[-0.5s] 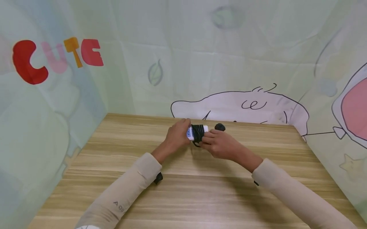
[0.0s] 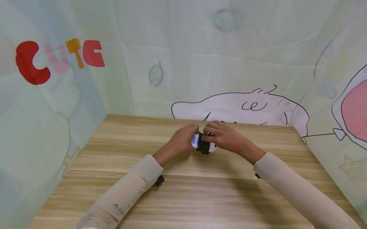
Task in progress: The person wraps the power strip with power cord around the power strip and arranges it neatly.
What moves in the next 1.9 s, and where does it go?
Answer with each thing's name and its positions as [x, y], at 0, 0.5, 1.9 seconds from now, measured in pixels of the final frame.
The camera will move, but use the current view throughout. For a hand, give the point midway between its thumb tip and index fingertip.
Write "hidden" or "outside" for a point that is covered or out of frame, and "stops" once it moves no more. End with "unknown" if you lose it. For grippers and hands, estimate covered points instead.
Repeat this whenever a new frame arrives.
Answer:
right hand: [199, 136] [196, 129] unknown

